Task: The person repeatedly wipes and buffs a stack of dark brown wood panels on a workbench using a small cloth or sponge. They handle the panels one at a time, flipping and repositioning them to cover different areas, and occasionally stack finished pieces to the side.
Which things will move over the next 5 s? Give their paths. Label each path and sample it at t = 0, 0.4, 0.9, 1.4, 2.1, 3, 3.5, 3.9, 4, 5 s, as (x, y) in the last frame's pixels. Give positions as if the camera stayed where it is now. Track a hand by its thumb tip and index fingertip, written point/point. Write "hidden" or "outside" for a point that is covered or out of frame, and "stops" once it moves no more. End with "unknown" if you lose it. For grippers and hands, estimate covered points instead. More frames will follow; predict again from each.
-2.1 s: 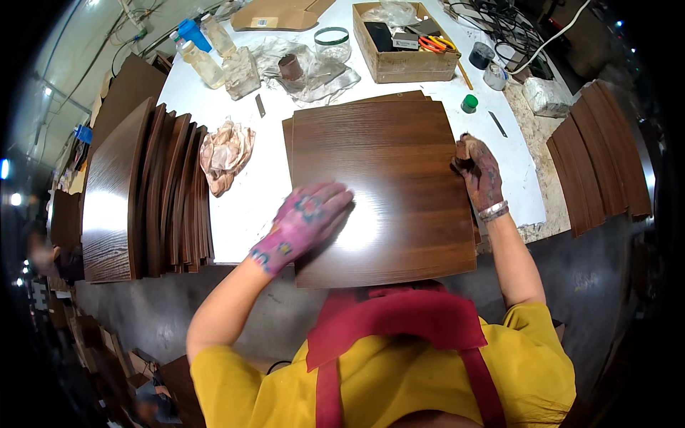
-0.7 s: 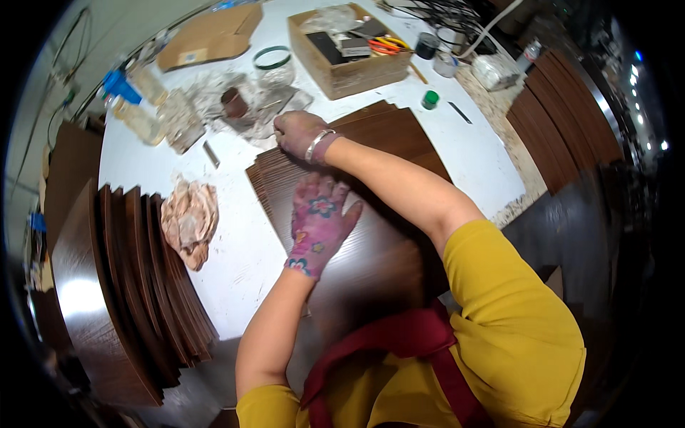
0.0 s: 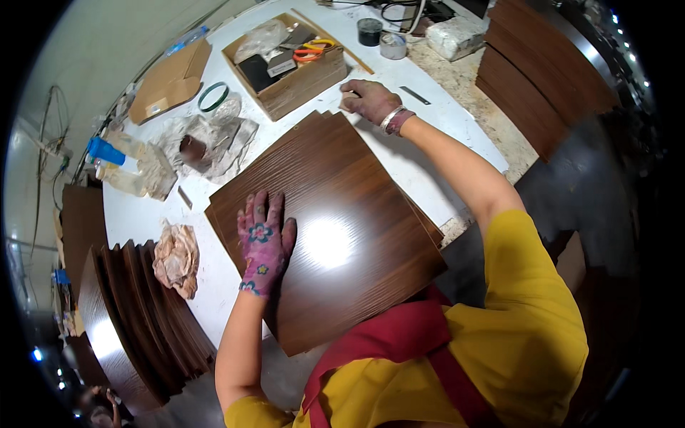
small tan sanding sponge: (348, 103) (321, 111) (290, 123) (348, 109) (351, 117) (454, 277) hidden hidden hidden (289, 348)
right hand: (345, 101)/(345, 97) (218, 171)/(221, 166) (294, 130)/(295, 127) (347, 106)/(347, 104) (351, 117)/(353, 114) (452, 278)/(453, 265) (450, 270)/(463, 252) (434, 278)/(444, 268) (425, 284)/(435, 272) (298, 349)/(297, 344)

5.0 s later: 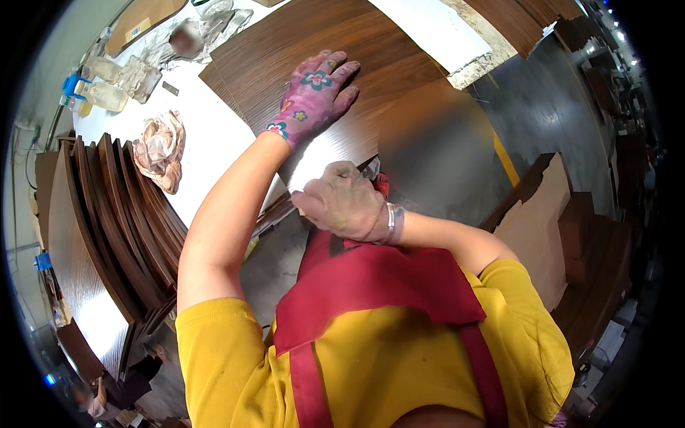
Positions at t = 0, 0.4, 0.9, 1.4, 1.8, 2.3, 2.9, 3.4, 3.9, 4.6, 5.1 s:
dark brown wood panel: (326, 77) (326, 77) (326, 77) (326, 77) (326, 77) (326, 77) (316, 86) (317, 79) (313, 76) (314, 83) (314, 83)
small tan sanding sponge: (300, 203) (337, 175) (486, 104) (383, 42) hidden hidden hidden hidden (203, 43) (261, 32) (327, 30)
left hand: (352, 90)/(352, 63) (346, 91)/(349, 65) (337, 95)/(345, 69) (384, 109)/(374, 82) (376, 101)/(354, 73) (374, 102)/(346, 77) (372, 109)/(342, 81) (372, 110)/(344, 83) (369, 108)/(342, 82) (419, 122)/(397, 106) (305, 138)/(291, 124)
right hand: (312, 202)/(310, 196) (349, 179)/(346, 174) (482, 98)/(487, 92) (389, 38)/(374, 35) (279, 211)/(274, 204) (286, 197)/(275, 197) (206, 70)/(206, 70) (208, 64)/(205, 64) (202, 42)/(200, 40) (322, 194)/(314, 194) (332, 31)/(313, 22)

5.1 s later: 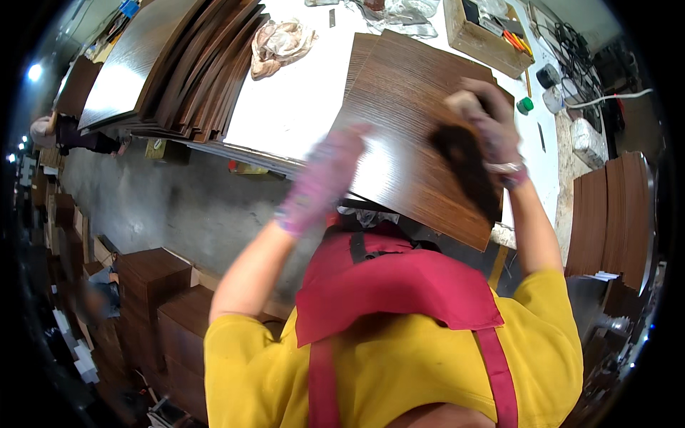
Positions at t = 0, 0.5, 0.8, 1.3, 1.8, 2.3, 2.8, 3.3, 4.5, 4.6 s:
dark brown wood panel: (417, 128) (424, 127) (434, 126) (445, 130) (466, 132) (444, 126) (470, 138) (479, 141) (402, 107) (395, 105)
small tan sanding sponge: (461, 104) (509, 180) (517, 175) (546, 142) (563, 131) (548, 118) (499, 251) (466, 243) (514, 162) (513, 161)
left hand: (366, 149)/(369, 131) (330, 135)/(323, 144) (342, 123)/(342, 121) (315, 113)/(329, 121) (344, 157)/(338, 119) (369, 163)/(378, 168) (428, 200)/(436, 206) (432, 195)/(439, 208) (330, 181)/(344, 185) (324, 183)/(339, 186)
right hand: (463, 108)/(460, 89) (516, 180)/(510, 167) (528, 176)/(521, 163) (562, 151)/(551, 133) (579, 135)/(567, 123) (558, 127)/(549, 120) (493, 253)/(511, 241) (461, 247)/(478, 236) (522, 156)/(514, 150) (521, 153)/(513, 147)

